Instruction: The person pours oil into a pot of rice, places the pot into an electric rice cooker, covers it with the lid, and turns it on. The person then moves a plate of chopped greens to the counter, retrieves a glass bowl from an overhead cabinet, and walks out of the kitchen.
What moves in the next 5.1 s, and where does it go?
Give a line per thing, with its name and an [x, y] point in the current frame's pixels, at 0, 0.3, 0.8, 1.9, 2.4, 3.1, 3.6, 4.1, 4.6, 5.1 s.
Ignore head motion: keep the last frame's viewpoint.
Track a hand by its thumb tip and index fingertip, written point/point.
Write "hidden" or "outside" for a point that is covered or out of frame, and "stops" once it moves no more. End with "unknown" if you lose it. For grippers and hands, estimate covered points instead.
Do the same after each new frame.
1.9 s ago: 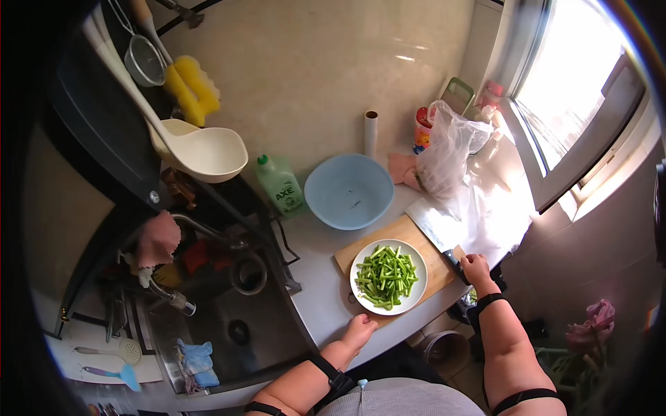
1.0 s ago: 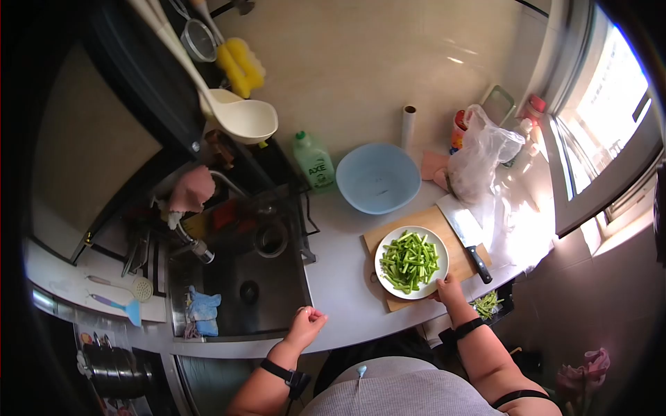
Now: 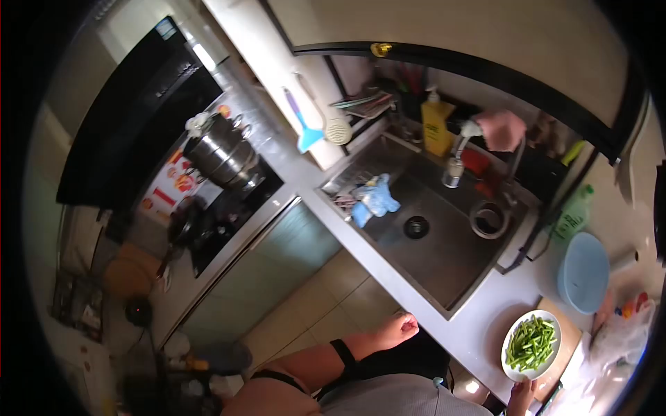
white plate of chopped greens: [531, 345] [476, 326] [292, 293] [166, 311] [166, 309] hidden hidden hidden hidden hidden
black-framed cabinet door with gold knob: [489, 42] [489, 42] [489, 42] [489, 42] [489, 42] [489, 42] [489, 42] [489, 42] [489, 42] [486, 3]
left hand: [418, 330]/[414, 329] [395, 338]/[392, 333] [269, 309]/[280, 306] [172, 321]/[173, 320] [174, 316]/[177, 319] [248, 300]/[251, 301] [282, 266]/[288, 268] [374, 247]/[381, 248] [387, 152]/[386, 134] [399, 65]/[397, 41]
right hand: [525, 382]/[529, 376] [489, 360]/[493, 352] [304, 319]/[306, 313] [246, 296]/[253, 301] [263, 316]/[266, 319] [337, 378]/[340, 376] [387, 390]/[393, 387] [452, 355]/[456, 354] [488, 330]/[493, 326] [532, 265]/[533, 264]

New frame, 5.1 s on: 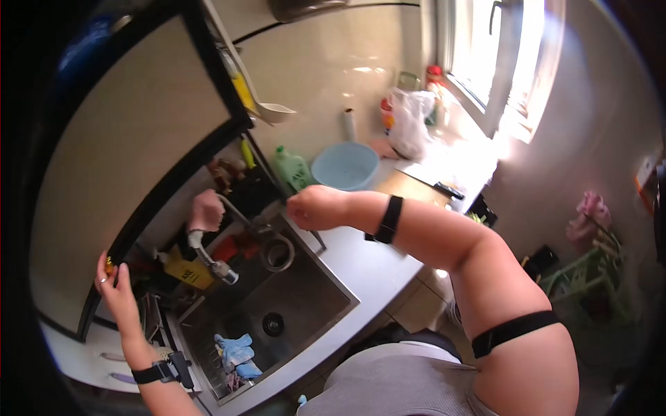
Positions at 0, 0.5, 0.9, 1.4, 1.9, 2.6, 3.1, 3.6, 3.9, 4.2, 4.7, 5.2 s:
black-framed cabinet door with gold knob: [114, 156] [118, 157] [68, 213] hidden hidden hidden [46, 237] [107, 184] [130, 155] [159, 127] stops
clear glass bowl: hidden hidden hidden [76, 227] [76, 227] [92, 218] [112, 334] [292, 306] [353, 282] [399, 216] [404, 210] [403, 212]
left hand: [118, 266]/[103, 252] [116, 267]/[105, 257] [63, 326]/[53, 314] unknown
right hand: [300, 220]/[300, 219] [322, 225]/[323, 223] [301, 232]/[296, 230] [198, 207]/[191, 206] [123, 212]/[117, 205] [99, 201]/[96, 188] [146, 308]/[154, 295] [309, 321]/[312, 306] [368, 296]/[374, 284] [402, 242]/[408, 232] [397, 243]/[401, 226] [479, 367]/[484, 363]

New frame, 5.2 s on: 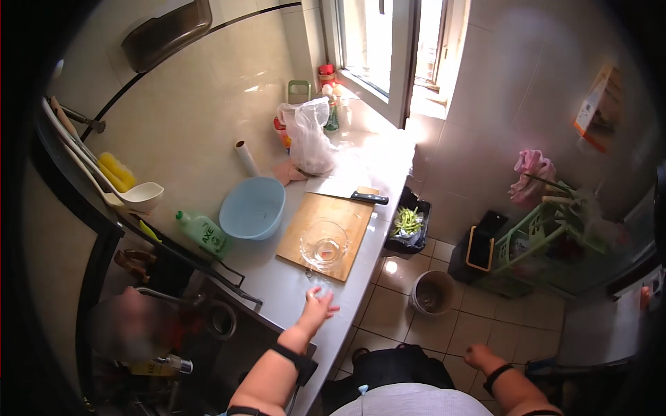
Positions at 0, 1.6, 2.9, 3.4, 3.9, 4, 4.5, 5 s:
left hand: [331, 295]/[324, 290] [557, 297]/[551, 299] [618, 292]/[617, 291] unknown
right hand: [464, 359]/[467, 353] [549, 398]/[545, 401] [623, 333]/[620, 336] unknown

